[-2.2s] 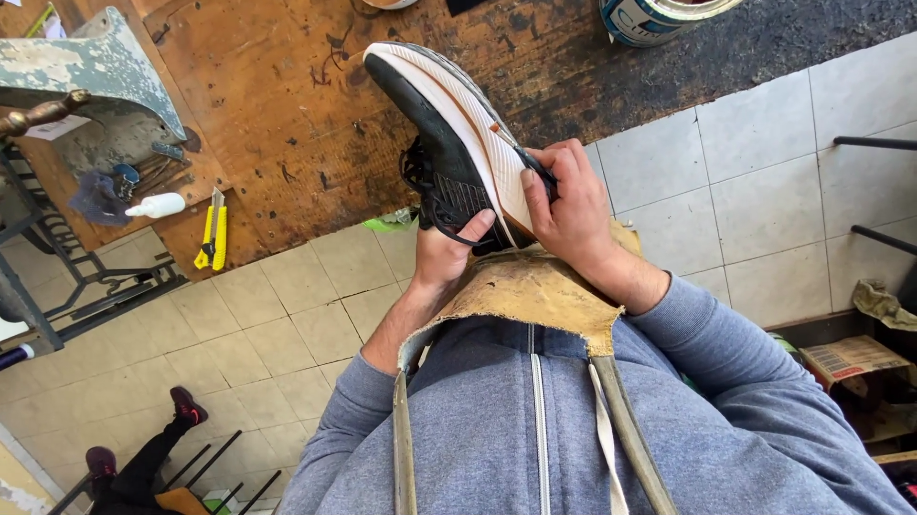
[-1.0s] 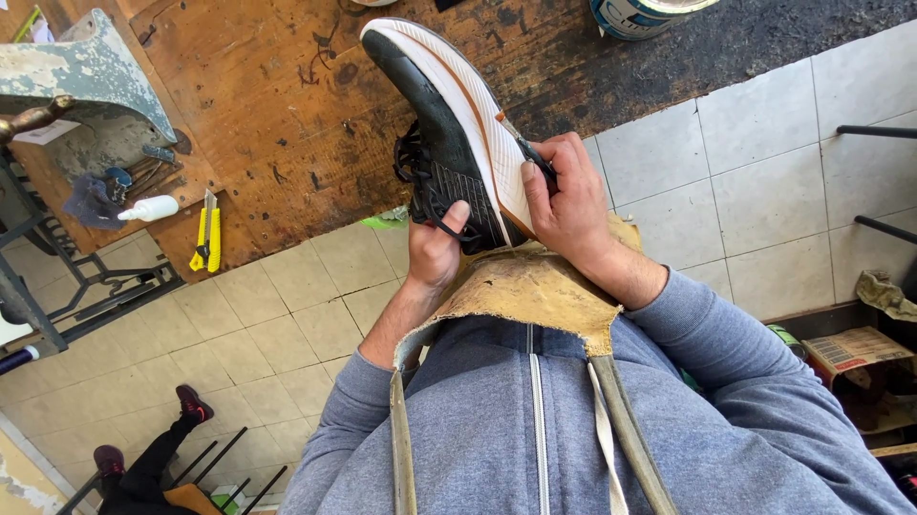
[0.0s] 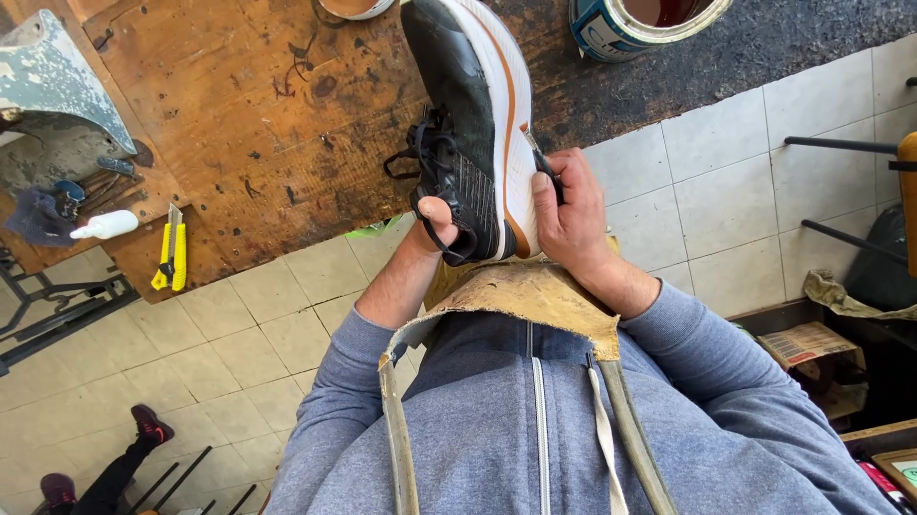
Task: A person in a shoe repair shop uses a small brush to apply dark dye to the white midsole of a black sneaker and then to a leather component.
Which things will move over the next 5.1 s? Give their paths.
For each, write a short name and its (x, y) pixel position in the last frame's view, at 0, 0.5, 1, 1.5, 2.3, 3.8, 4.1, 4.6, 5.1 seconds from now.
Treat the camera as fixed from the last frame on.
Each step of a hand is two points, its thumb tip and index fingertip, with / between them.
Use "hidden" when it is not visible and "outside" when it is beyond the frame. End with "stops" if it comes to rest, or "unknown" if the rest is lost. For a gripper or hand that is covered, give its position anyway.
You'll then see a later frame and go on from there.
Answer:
black sneaker with white midsole: (470, 126) (385, 166) (404, 203) (422, 218) (430, 222) (234, 143) (217, 141) (242, 156) (242, 156)
small dark-handled brush: (542, 159) (583, 149) (537, 156) (542, 171) (543, 173) (427, 27) (392, 145) (490, 154) (786, 99)
black leather strip: (443, 11) (443, 11) (443, 11) hidden hidden outside (403, 60) (220, 161) (442, 108)
left hand: (449, 207)/(454, 179) (455, 231)/(455, 195) (438, 282)/(425, 246) (425, 269)/(418, 228) (439, 275)/(447, 248) (210, 186)/(230, 147) (189, 240)/(183, 161) (241, 262)/(243, 242) (450, 160)/(435, 102)
right hand: (542, 176)/(544, 175) (544, 168)/(541, 161) (498, 167)/(501, 130) (508, 179)/(511, 144) (508, 182)/(515, 148) (459, 43)/outside (415, 140)/(381, 118) (506, 183)/(497, 169) (750, 166)/(744, 144)

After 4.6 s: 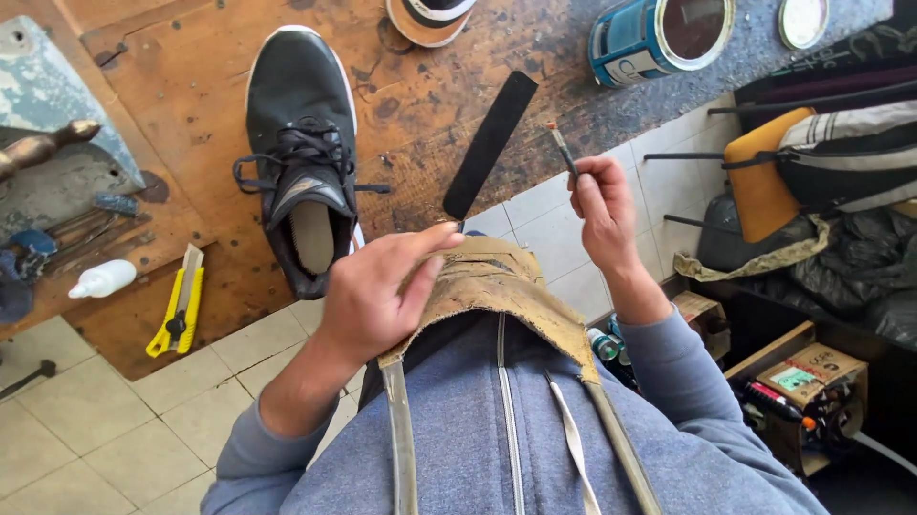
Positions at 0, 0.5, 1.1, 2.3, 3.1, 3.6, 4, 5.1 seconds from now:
small dark-handled brush: (566, 154) (809, 95) outside outside outside outside outside (800, 125)
black leather strip: (490, 146) (514, 122) (555, 125) (561, 122) (561, 122) (561, 122) (561, 122) (560, 158)
left hand: (441, 256)/(459, 232) (513, 167)/(509, 115) (548, 146)/(550, 121) (549, 142)/(552, 129) (547, 143)/(551, 130) (547, 142)/(550, 129) (547, 142)/(552, 127) (568, 175)/(581, 152)
right hand: (583, 177)/(574, 167) (791, 138)/(785, 125) (739, 78)/outside outside outside outside outside unknown

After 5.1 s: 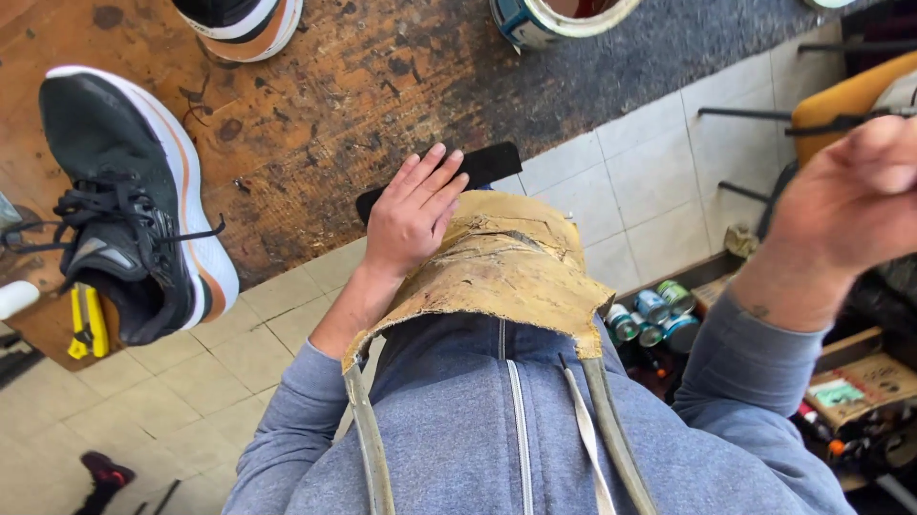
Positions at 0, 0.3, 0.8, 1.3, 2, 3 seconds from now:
small dark-handled brush: (727, 162) (744, 220) (534, 227) (518, 198) (513, 197) (494, 204)
black leather strip: (441, 180) (464, 173) stops
left hand: (459, 197)/(468, 172) (444, 206)/(454, 181) (439, 212)/(452, 184) (428, 208)/(455, 184) stops

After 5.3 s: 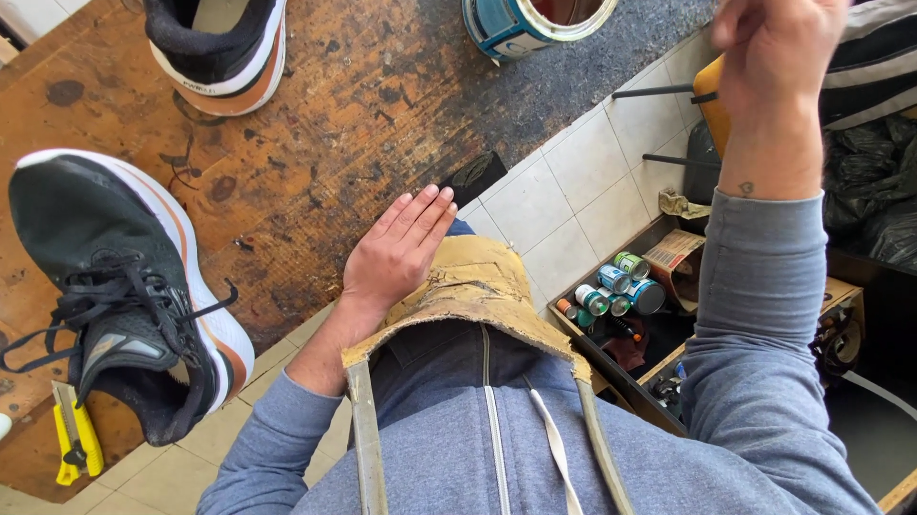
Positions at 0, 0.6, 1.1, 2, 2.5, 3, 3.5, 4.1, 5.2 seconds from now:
small dark-handled brush: hidden (682, 230) (522, 214) (532, 210) (532, 215) (514, 218) (524, 202) (521, 195) (546, 213)
right hand: outside/(751, 13) (747, 288)/(753, 265) (531, 223)/(525, 216) (539, 210)/(531, 209) (538, 219)/(530, 216) (524, 222)/(517, 220) (531, 208)/(521, 204) (529, 201)/(522, 198) (553, 209)/(545, 211)

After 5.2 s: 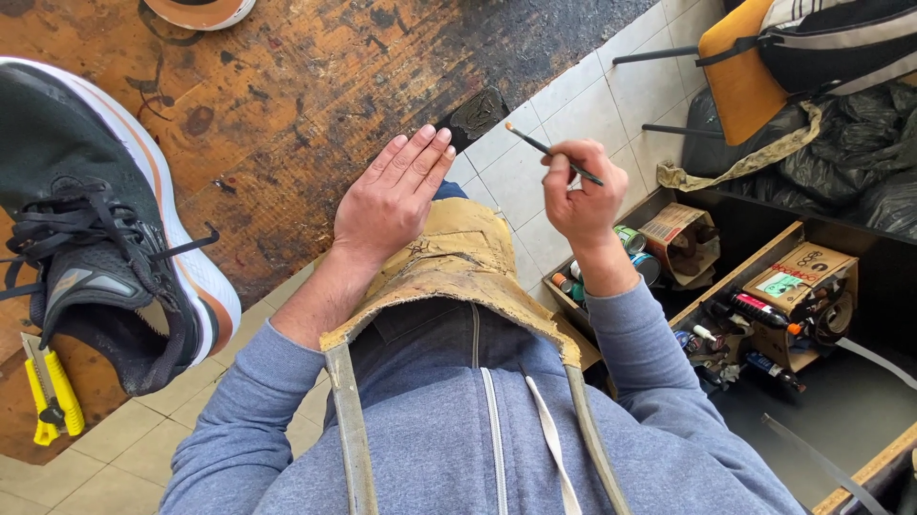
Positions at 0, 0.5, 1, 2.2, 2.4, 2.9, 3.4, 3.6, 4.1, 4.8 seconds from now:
small dark-handled brush: (553, 154) outside outside (660, 168) (556, 167) (533, 158) (548, 143) (538, 159) (548, 153) (519, 146)
right hand: (560, 150)/(552, 151) outside outside (717, 180)/(692, 180) (569, 178)/(563, 170) (544, 166)/(540, 158) (558, 155)/(552, 147) (548, 163)/(543, 159) (554, 163)/(547, 155) (533, 152)/(524, 145)

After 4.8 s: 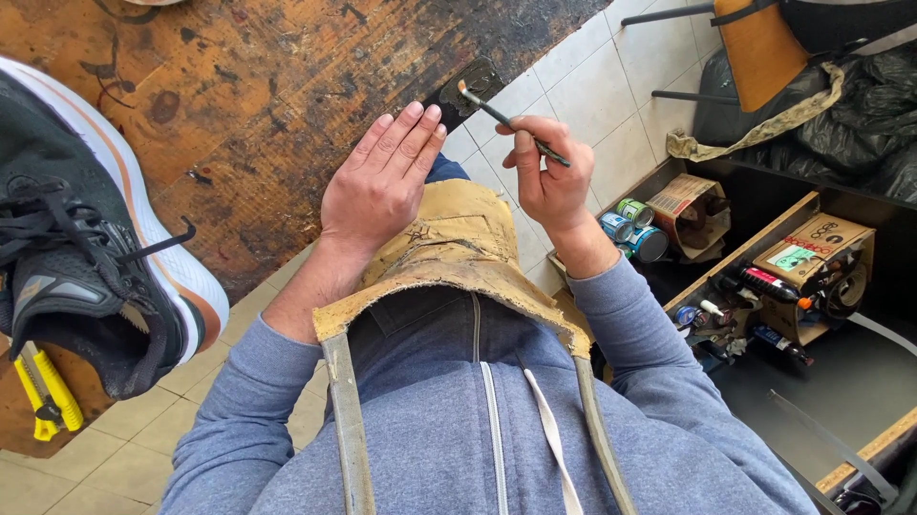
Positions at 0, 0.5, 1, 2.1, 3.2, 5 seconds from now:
small dark-handled brush: (513, 124) (525, 108) (492, 127) (518, 143) (510, 140) hidden
left hand: (422, 162)/(445, 125) (423, 161)/(445, 125) (423, 161)/(445, 126) (421, 162)/(445, 126) (422, 162)/(445, 125) (348, 147)/(344, 119)
right hand: (528, 131)/(518, 124) (532, 120)/(522, 111) (506, 132)/(496, 124) (525, 141)/(518, 138) (523, 143)/(514, 139) unknown

